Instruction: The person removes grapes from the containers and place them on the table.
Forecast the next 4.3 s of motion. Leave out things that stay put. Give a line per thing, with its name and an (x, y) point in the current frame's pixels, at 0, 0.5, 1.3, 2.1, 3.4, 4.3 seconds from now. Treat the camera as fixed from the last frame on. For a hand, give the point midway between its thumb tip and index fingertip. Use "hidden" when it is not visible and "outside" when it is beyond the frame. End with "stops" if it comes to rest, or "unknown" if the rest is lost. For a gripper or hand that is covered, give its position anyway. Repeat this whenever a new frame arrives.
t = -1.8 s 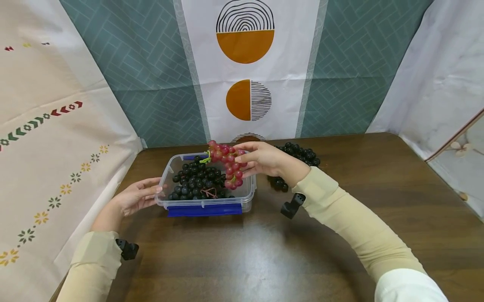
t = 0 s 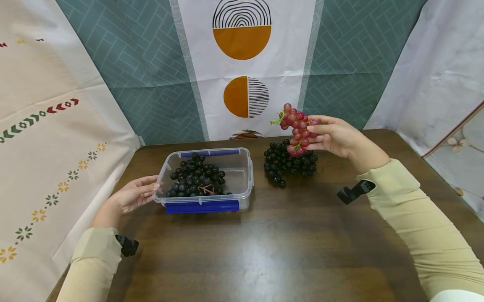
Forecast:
red grape bunch: (297, 128) (319, 131) (338, 146) (338, 153) (335, 161) (331, 161)
right hand: (302, 123) (327, 127) (343, 145) (342, 151) (339, 158) (334, 156)

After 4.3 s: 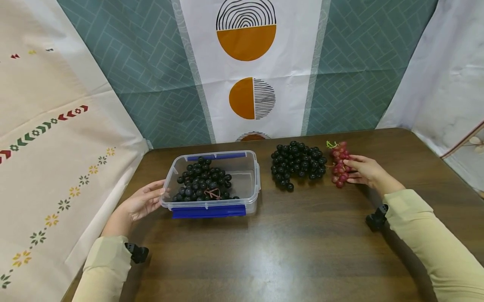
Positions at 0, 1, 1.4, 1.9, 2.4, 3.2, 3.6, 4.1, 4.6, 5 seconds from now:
right hand: (344, 157) (354, 158) (350, 156) (335, 157) (316, 158) (276, 166) (260, 172) (243, 178) (226, 189) (220, 195)

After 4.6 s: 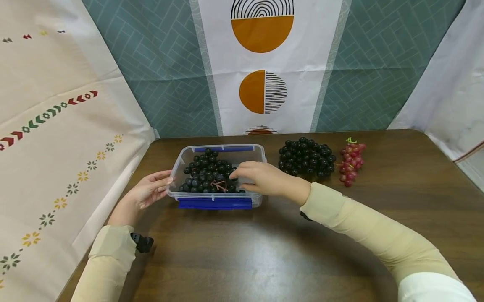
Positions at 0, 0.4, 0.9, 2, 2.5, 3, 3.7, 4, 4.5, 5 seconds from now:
black grape bunch with brown stem: (200, 185) (200, 185) (200, 185) (200, 185) (202, 185) (204, 184) (207, 182) (214, 181) (220, 181) (222, 182)
right hand: (233, 184) (227, 189) (222, 193) (222, 194) (225, 192) (224, 182) (223, 174) (225, 172) (228, 169) (226, 165)

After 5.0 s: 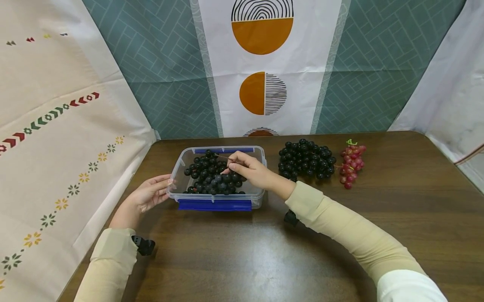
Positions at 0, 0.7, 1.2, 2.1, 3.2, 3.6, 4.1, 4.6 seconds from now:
black grape bunch with brown stem: (222, 183) (217, 186) (216, 188) (214, 182) (216, 169) (219, 166) (221, 166) (226, 165)
right hand: (226, 166) (222, 184) (222, 193) (214, 182) (220, 159) (223, 158) (232, 159) (235, 153)

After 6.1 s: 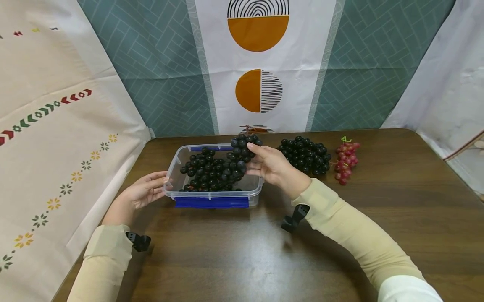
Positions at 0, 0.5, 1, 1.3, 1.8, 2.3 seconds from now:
black grape bunch with brown stem: (240, 157) (249, 156) (262, 154) (271, 154) (285, 155) (294, 157)
right hand: (251, 146) (261, 145) (273, 143) (282, 143) (295, 142) (305, 144)

